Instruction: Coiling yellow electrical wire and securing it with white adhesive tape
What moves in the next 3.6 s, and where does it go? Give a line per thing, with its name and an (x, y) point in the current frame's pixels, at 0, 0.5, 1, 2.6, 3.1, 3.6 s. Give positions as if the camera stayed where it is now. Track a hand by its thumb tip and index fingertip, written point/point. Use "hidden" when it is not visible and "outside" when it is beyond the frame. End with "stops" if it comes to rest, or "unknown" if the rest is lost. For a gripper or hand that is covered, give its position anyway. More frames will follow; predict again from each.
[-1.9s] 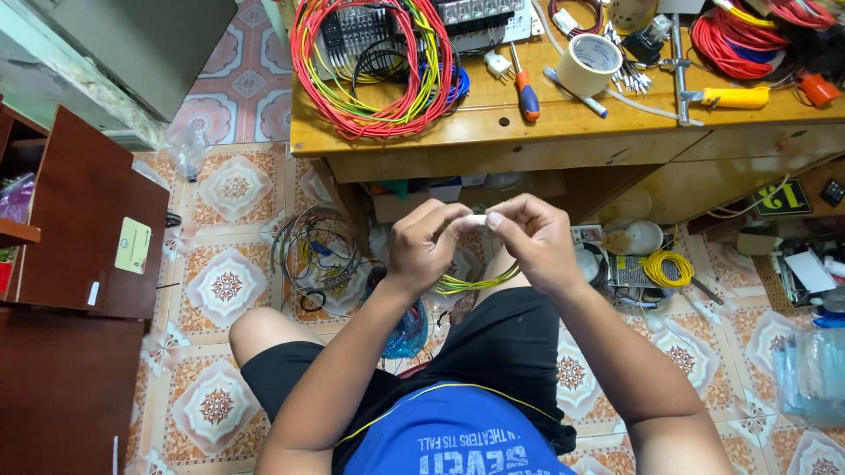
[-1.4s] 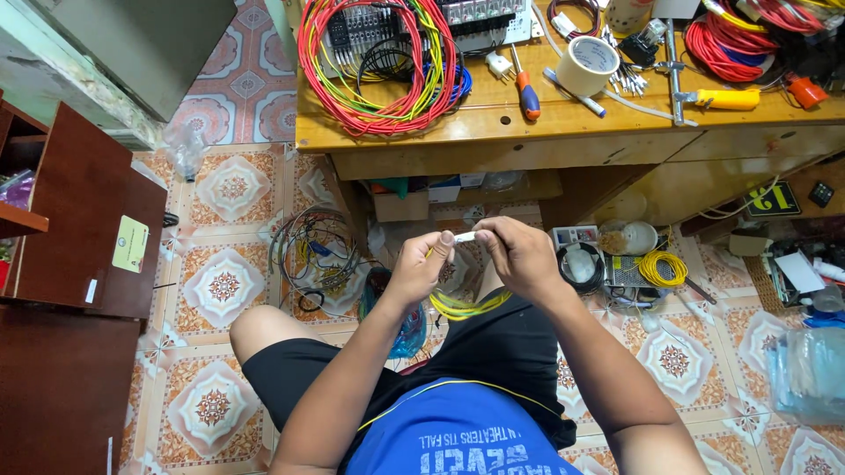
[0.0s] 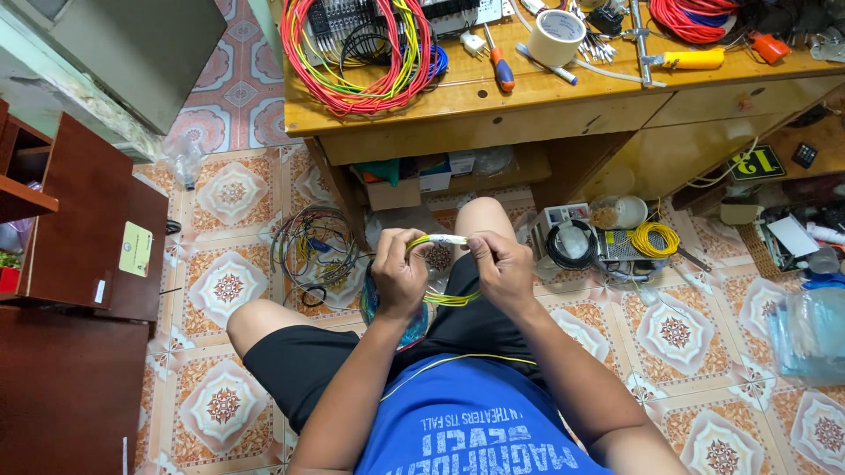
small yellow wire coil with white tape: (446, 270) (456, 268) (438, 231) hidden hidden hidden
left hand: (433, 238)/(424, 236) (436, 242)/(441, 248) (392, 222)/(408, 221) unknown
right hand: (473, 235)/(461, 248) (487, 228)/(476, 237) (476, 265)/(467, 255) unknown

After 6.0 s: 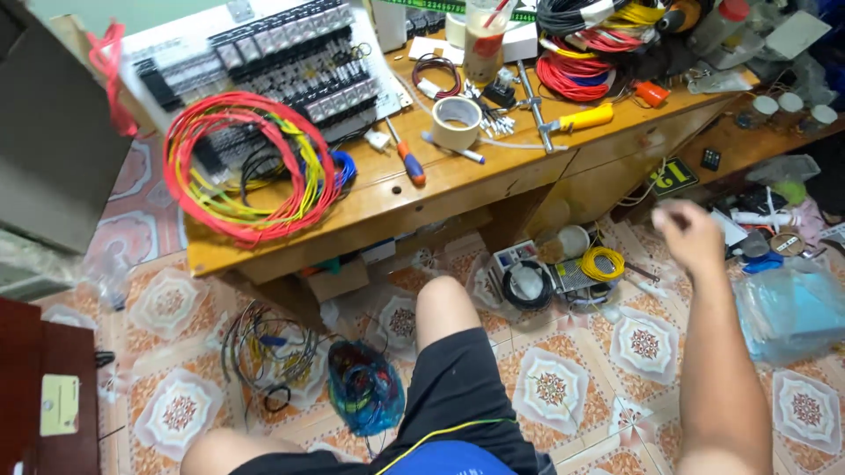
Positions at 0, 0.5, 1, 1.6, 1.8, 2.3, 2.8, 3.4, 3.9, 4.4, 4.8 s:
long yellow-green wire: hidden hidden (399, 358) (349, 365) (322, 385) (262, 395) (361, 309) (246, 430) (239, 452) (240, 440) (278, 446)
right hand: (661, 218)/(665, 210) outside (473, 171)/(474, 162) (379, 333)/(385, 331) (347, 357)/(354, 353) (320, 357)/(332, 353) (505, 178)/(505, 181) (281, 441)/(297, 424) (223, 447)/(237, 422) (241, 434)/(259, 423) (295, 178)/(299, 157)

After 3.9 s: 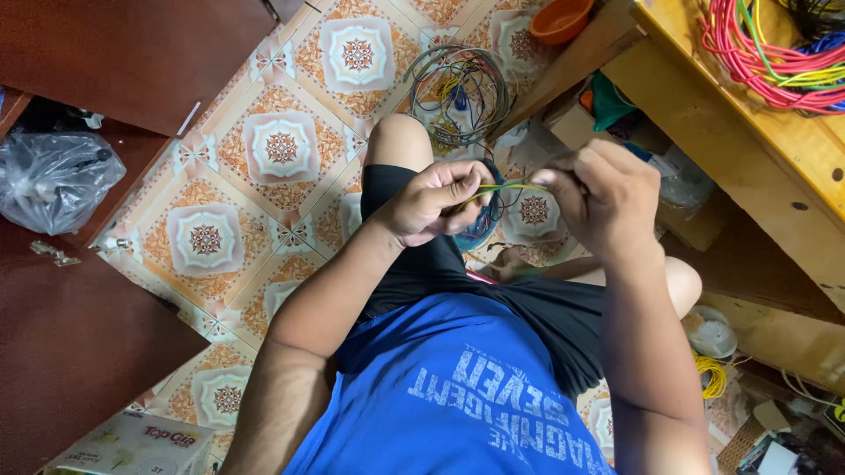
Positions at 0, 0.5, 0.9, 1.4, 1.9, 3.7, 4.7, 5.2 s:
long yellow-green wire: (508, 186) (538, 190) (545, 245) (533, 269) (523, 268) (456, 279) hidden hidden
large coil of red and yellow wires: (782, 50) (782, 50) (782, 50) outside (576, 33) (463, 210) hidden outside
left hand: (477, 171)/(486, 192) (495, 198)/(496, 219) (472, 218)/(480, 230) (474, 243)/(464, 261) (473, 220)/(483, 180) (432, 239)/(431, 236) unknown
right hand: (531, 176)/(554, 173) (555, 188)/(567, 199) outside outside (714, 111)/(783, 63) (461, 290)/(459, 283) unknown

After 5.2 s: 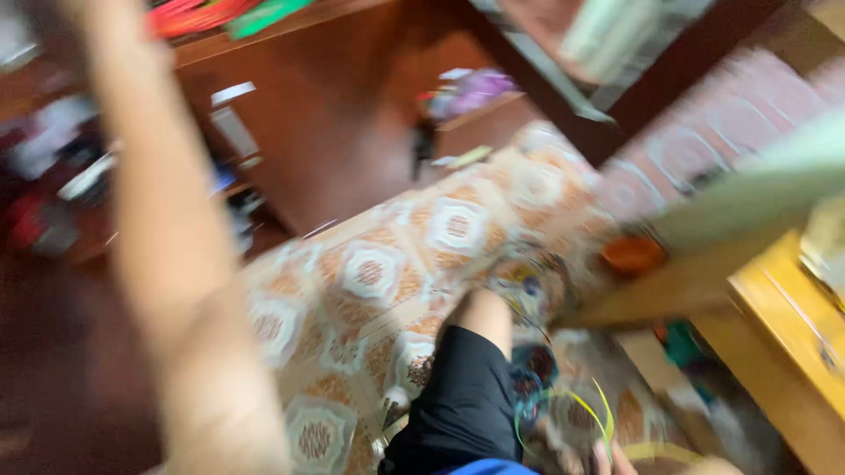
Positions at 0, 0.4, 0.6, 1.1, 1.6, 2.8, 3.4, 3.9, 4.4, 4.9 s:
long yellow-green wire: hidden (599, 417) (595, 424) (635, 467) (727, 426) (730, 420) (700, 389) (697, 433) (694, 440) (679, 454)

